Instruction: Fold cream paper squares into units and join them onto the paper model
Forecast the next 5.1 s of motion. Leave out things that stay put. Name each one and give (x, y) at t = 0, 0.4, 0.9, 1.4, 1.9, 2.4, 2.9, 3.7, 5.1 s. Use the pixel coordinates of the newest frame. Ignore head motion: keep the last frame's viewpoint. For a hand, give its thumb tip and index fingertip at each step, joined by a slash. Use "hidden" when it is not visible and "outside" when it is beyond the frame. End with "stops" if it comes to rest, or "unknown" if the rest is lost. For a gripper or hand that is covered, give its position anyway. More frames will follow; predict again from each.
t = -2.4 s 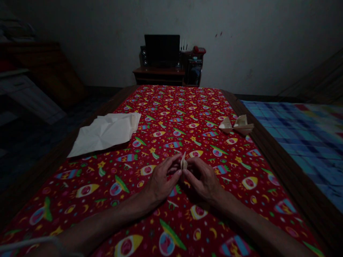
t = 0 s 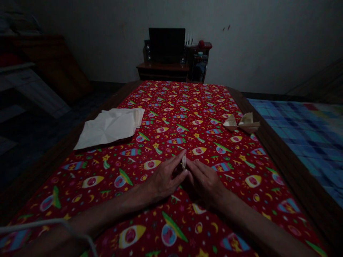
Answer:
small folded cream paper: (184, 162) (183, 163) (187, 164) (184, 167) (189, 166) (190, 164) (187, 174) (188, 168) (185, 171)
left hand: (187, 172)/(188, 151) (180, 169)/(185, 151) (180, 168)/(190, 152) (181, 168)/(189, 160) (178, 171)/(189, 151) (182, 170)/(189, 148) (191, 165)/(188, 171) (186, 157)/(188, 161) (184, 161)/(187, 168)
right hand: (188, 173)/(182, 162) (192, 168)/(190, 167) (193, 165)/(190, 167) (192, 167)/(191, 172) (193, 165)/(191, 167) (195, 165)/(191, 161) (193, 170)/(189, 171) (190, 169)/(188, 173) (191, 173)/(184, 170)

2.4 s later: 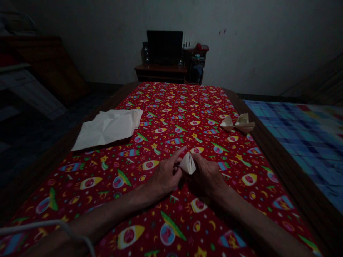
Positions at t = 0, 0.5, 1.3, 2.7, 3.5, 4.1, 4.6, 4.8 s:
small folded cream paper: (188, 163) (186, 173) (186, 168) (183, 170) (183, 166) (184, 163) (188, 166) (187, 166)
left hand: (180, 169)/(187, 148) (189, 165)/(187, 171) (184, 157)/(186, 161) (182, 161)/(185, 168) (186, 160)/(182, 167) (189, 163)/(188, 174) (182, 177)/(191, 171) (185, 175)/(190, 171)
right hand: (193, 164)/(189, 161) (191, 169)/(187, 171) (188, 169)/(187, 172) (189, 172)/(182, 170) (186, 162)/(186, 169) (187, 157)/(187, 163) (193, 163)/(194, 164) (194, 170)/(187, 170)

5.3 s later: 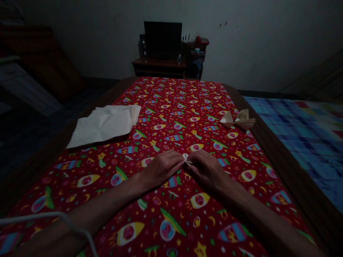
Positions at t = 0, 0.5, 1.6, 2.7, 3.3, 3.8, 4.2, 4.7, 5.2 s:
small folded cream paper: (186, 159) (185, 161) (186, 163) (182, 165) (183, 165) (183, 165) (186, 166) stops
left hand: (183, 164)/(186, 163) (184, 166)/(183, 165) (187, 167)/(186, 164) (180, 186)/(189, 174) (177, 185)/(185, 173) (183, 163)/(181, 161) (185, 157)/(186, 158) stops
right hand: (190, 167)/(189, 163) (187, 168)/(185, 166) (191, 166)/(186, 167) (193, 181)/(184, 168) (192, 180)/(184, 168) (189, 168)/(188, 160) (191, 156)/(188, 158) (191, 158)/(189, 161) (190, 159)/(187, 162)

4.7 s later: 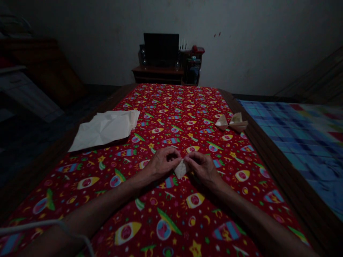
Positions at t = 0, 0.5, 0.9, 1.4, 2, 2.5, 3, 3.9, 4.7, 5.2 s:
left hand: (180, 159)/(180, 161) (181, 160)/(181, 161) (180, 158)/(179, 160) (181, 159)/(182, 162) (179, 158)/(179, 160) (176, 156)/(177, 158) (179, 159)/(180, 157) (176, 157)/(176, 159) (183, 166)/(182, 165) (181, 166)/(177, 167)
right hand: (186, 159)/(185, 163) (185, 161)/(183, 163) (187, 159)/(185, 162) (188, 159)/(186, 163) (186, 161)/(185, 164) (190, 159)/(189, 161) (193, 158)/(190, 161) (193, 160)/(190, 161) (190, 168)/(184, 167) (193, 167)/(187, 167)

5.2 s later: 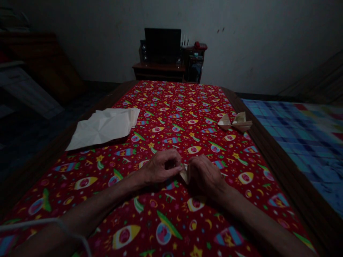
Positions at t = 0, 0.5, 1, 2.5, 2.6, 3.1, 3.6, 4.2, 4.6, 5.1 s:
small folded cream paper: (185, 173) (183, 168) (184, 166) (185, 165) (183, 170) (182, 169) (183, 167) (182, 163) stops
left hand: (182, 167)/(179, 168) (182, 164)/(182, 164) (178, 158)/(178, 160) (183, 161)/(185, 156) (184, 160)/(182, 162) (181, 160)/(181, 161) (178, 157)/(176, 160) (169, 159)/(173, 160) (173, 164)/(182, 158) (186, 170)/(187, 163)
right hand: (195, 169)/(189, 169) (194, 167)/(189, 168) (196, 164)/(192, 163) (187, 164)/(185, 170) (185, 165)/(187, 173) (189, 162)/(189, 168) (192, 161)/(193, 165) (196, 164)/(195, 165) (196, 166)/(195, 167) (195, 167)/(195, 168)

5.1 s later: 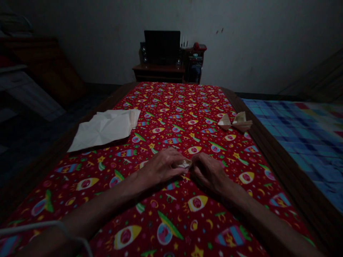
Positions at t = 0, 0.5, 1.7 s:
left hand: (186, 170)/(188, 163) (180, 161)/(183, 160) (175, 161)/(178, 162)
right hand: (195, 167)/(195, 168) (196, 165)/(194, 165) (182, 158)/(185, 160)

